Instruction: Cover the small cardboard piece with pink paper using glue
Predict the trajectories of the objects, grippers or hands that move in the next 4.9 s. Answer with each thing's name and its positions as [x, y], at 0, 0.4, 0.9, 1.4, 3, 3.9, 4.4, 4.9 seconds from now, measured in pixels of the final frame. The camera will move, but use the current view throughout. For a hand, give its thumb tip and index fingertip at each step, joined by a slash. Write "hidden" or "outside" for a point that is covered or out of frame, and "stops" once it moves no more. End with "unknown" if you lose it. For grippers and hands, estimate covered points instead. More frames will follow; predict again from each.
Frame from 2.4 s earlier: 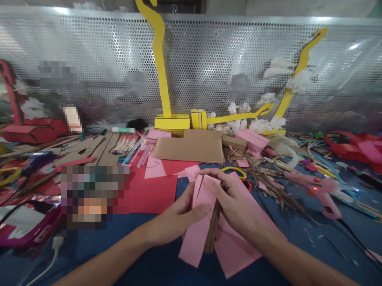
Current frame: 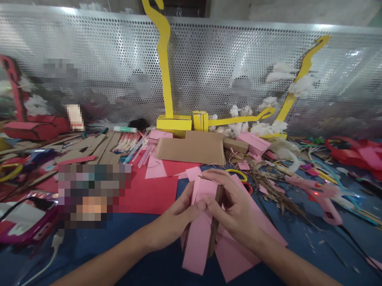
small cardboard box piece: [207, 218] [206, 219] [205, 220] [209, 221] [192, 207] [190, 207] [191, 206] [190, 201]
pink paper strip: [200, 226] [199, 226] [198, 227] [200, 228] [179, 210] [176, 206] [178, 205] [175, 201]
left hand: [206, 199]/[204, 174] [207, 200]/[206, 175] [206, 199]/[203, 175] [205, 205]/[205, 181] [192, 180]/[208, 199] [189, 179]/[205, 192] [189, 180]/[206, 192] [186, 177]/[203, 191]
right hand: [206, 195]/[203, 177] [215, 185]/[216, 185] [216, 183]/[218, 188] [208, 193]/[205, 180] unknown

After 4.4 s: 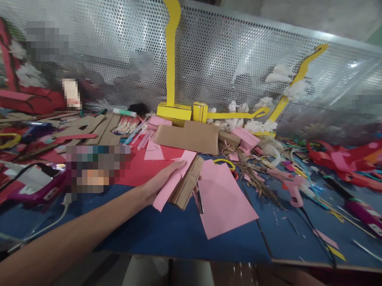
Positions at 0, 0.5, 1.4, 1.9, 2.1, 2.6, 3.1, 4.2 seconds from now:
small cardboard box piece: [186, 183] [184, 179] [187, 198] [190, 209] [189, 209] [189, 207] [188, 204] [196, 177]
pink paper strip: [174, 181] [172, 178] [173, 196] [175, 205] [174, 204] [175, 202] [175, 198] [187, 183]
left hand: [186, 161]/[199, 173] [183, 159]/[197, 172] [194, 172]/[195, 174] [198, 189]/[201, 182] [197, 188]/[199, 181] [198, 192]/[202, 182] [195, 188]/[200, 179] [195, 175]/[197, 156]

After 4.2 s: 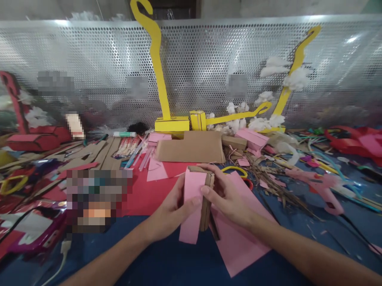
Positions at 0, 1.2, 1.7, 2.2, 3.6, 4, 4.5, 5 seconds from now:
small cardboard box piece: [202, 199] [197, 192] [186, 184] [174, 179] [182, 197] [181, 195] [181, 194] [180, 191]
pink paper strip: [193, 207] [187, 200] [179, 187] [196, 204] stops
pink hot glue gun: [318, 184] [318, 184] [320, 180] [304, 159] [232, 172] [231, 173] [228, 177] [223, 186]
left hand: [201, 197]/[200, 171] [192, 186]/[187, 175] [175, 168]/[190, 170] [172, 164]/[171, 156] [182, 176]/[195, 186] [181, 175]/[194, 182] stops
right hand: [202, 187]/[199, 168] [258, 191]/[259, 193] [318, 185]/[331, 194] [297, 168]/[299, 184] [231, 181]/[251, 196] [232, 182]/[251, 196] [228, 186]/[248, 200] [223, 195]/[239, 212]

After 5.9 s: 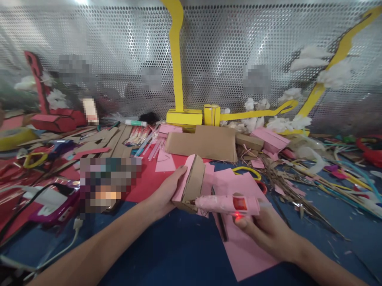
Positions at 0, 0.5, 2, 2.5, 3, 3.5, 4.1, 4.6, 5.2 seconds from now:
pink hot glue gun: [232, 206] [232, 204] [234, 196] [237, 188] [240, 180] [243, 174] [245, 171] [245, 172] [241, 182]
right hand: [232, 219]/[219, 218] [231, 214]/[222, 219] [233, 205]/[251, 223] [235, 198]/[257, 217] [239, 189]/[259, 210] [242, 183]/[257, 203] [244, 181]/[257, 201] [244, 181]/[257, 204] [238, 191]/[258, 212]

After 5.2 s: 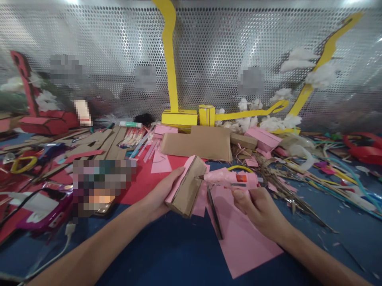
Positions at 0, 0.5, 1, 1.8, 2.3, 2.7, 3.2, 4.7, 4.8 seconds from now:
pink hot glue gun: [235, 180] [228, 198] [228, 194] [240, 172] [240, 170] [241, 171] [237, 175] [224, 207] [226, 202]
right hand: [232, 190]/[252, 210] [226, 208]/[232, 220] [227, 205]/[234, 218] [238, 181]/[251, 203] [238, 180]/[251, 202] [238, 179]/[251, 202] [234, 184]/[250, 206] [225, 217]/[227, 223] [226, 212]/[222, 214]

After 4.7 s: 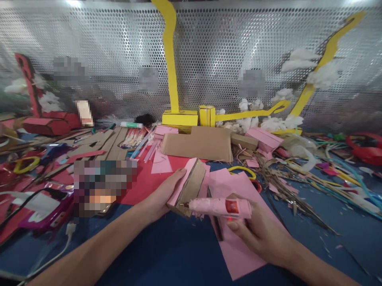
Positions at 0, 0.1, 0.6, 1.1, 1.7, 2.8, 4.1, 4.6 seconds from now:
small cardboard box piece: [188, 188] [188, 187] [188, 190] [189, 191] [187, 189] [186, 187] [184, 184] [182, 179]
pink hot glue gun: [224, 208] [226, 203] [232, 185] [239, 171] [240, 172] [239, 175] [232, 190] [351, 180]
left hand: [187, 170]/[200, 179] [187, 170]/[200, 179] [189, 170]/[200, 178] [189, 171]/[201, 179] [188, 170]/[199, 178] [186, 169]/[197, 176] [185, 166]/[198, 174] [183, 167]/[194, 174]
right hand: [225, 218]/[227, 224] [226, 213]/[222, 215] [231, 193]/[248, 215] [237, 182]/[249, 202] [238, 181]/[250, 202] [236, 185]/[250, 205] [232, 199]/[245, 217] [346, 184]/[343, 203]

